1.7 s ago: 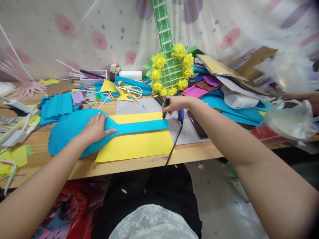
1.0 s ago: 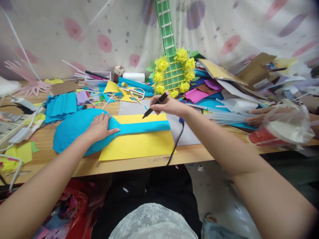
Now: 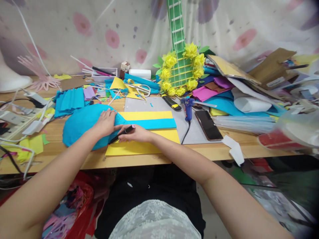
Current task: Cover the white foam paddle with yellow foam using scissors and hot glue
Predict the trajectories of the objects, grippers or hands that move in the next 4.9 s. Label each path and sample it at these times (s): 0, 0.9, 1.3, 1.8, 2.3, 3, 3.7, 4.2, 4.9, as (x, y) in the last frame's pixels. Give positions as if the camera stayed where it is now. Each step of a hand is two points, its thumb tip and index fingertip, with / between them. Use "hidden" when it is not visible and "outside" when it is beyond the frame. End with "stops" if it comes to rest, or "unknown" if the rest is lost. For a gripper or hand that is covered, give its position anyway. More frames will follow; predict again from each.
black marker pen: (123, 133) (136, 126) (149, 123) (168, 122) (162, 114) (164, 115) (141, 130) (149, 129) (184, 123)
left hand: (118, 125)/(116, 113) (123, 126)/(117, 114) (123, 125)/(117, 113) (123, 125)/(117, 113) (123, 126)/(115, 115) (149, 126)/(145, 123) (144, 126)/(144, 124) (145, 127)/(144, 124) (149, 127)/(143, 124)
right hand: (117, 138)/(119, 137) (137, 130)/(132, 128) (150, 128)/(145, 126) (170, 126)/(163, 125) (164, 122)/(158, 116) (164, 121)/(159, 116) (140, 132)/(135, 131) (149, 131)/(144, 129) (181, 124)/(178, 124)

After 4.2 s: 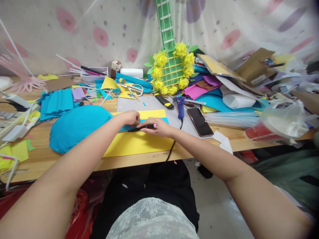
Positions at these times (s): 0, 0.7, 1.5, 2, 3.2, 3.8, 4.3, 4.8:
black marker pen: (142, 128) (176, 121) (176, 111) (158, 101) (159, 90) (144, 97) (145, 99) (148, 101)
blue-covered guitar-shaped paddle: (87, 126) (89, 126) (87, 125) (86, 125) (79, 111) (67, 111) (63, 117) (66, 116)
left hand: (139, 127)/(138, 124) (142, 127)/(137, 124) (143, 127)/(138, 123) (140, 127)/(138, 119) (112, 100)/(112, 90) (107, 97)/(102, 85) (110, 96)/(107, 88) (118, 101)/(122, 96)
right hand: (142, 131)/(137, 129) (173, 122)/(171, 122) (175, 111)/(171, 110) (153, 104)/(151, 98) (158, 100)/(155, 88) (148, 105)/(144, 103) (148, 106)/(144, 103) (209, 78)/(207, 77)

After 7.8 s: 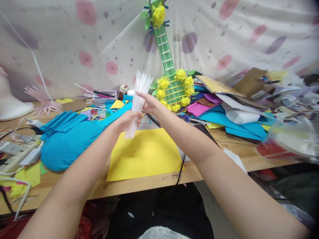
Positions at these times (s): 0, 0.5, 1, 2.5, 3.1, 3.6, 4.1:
bundle of translucent glue sticks: (138, 105) (134, 134) (135, 130) (131, 104) (123, 102) (110, 96) (95, 95)
left hand: (143, 114)/(142, 114) (135, 132)/(137, 134) (135, 130)/(135, 131) unknown

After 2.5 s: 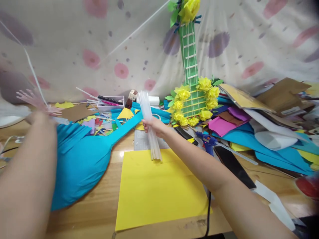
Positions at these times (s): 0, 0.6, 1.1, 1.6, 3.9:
yellow foam sheet: (159, 186) (159, 186) (159, 186) (159, 186) (122, 136)
bundle of translucent glue sticks: (150, 126) (140, 122) (124, 116) (101, 110) hidden
right hand: (141, 121)/(145, 120) (130, 126)/(134, 124) (126, 124)/(128, 109) (149, 119)/(150, 113) (178, 140)/(174, 138)

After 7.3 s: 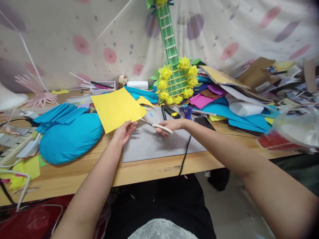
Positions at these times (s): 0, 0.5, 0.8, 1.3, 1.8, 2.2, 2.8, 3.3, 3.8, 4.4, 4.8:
white-handled scissors: (156, 126) (153, 121) (150, 122) (148, 122) (149, 122) (149, 122) (150, 121) stops
left hand: (131, 122)/(131, 121) (132, 122)/(134, 123) (132, 124)/(133, 125) (132, 125)/(131, 125) (132, 125)/(130, 125) (132, 125)/(131, 126) (133, 125)/(133, 126) (134, 125)/(133, 125) (134, 126)/(135, 125) (133, 125)/(137, 124) (134, 125)/(138, 125)
right hand: (155, 133)/(159, 134) (152, 123)/(156, 131) (148, 121)/(152, 131) (147, 121)/(151, 132) (148, 122)/(151, 132) (149, 122)/(152, 131) (150, 121)/(154, 129) (151, 122)/(155, 128) (150, 124)/(156, 129) (152, 125)/(157, 127) (153, 126)/(158, 126)

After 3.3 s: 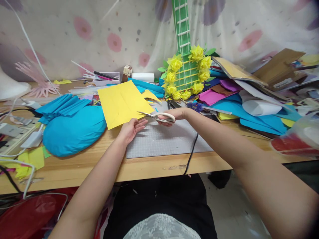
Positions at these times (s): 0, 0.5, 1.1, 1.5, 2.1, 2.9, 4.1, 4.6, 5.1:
yellow foam sheet: (124, 104) (124, 105) (124, 105) (124, 105) (126, 104) (142, 103) (139, 102) stops
white-handled scissors: (156, 116) (156, 117) (156, 116) (157, 116) (158, 117) (169, 122) (169, 117) stops
left hand: (138, 120)/(138, 120) (138, 121)/(139, 120) (138, 120)/(141, 119) (138, 120)/(142, 120) (140, 121)/(144, 121) (128, 119)/(128, 121) (127, 113)/(127, 112) stops
right hand: (157, 118)/(161, 124) (156, 119)/(162, 125) (158, 121)/(163, 123) (159, 122)/(163, 122) (161, 124)/(166, 123) (169, 129)/(173, 130) (174, 119)/(175, 125) (176, 119)/(176, 124) (176, 120)/(178, 124)

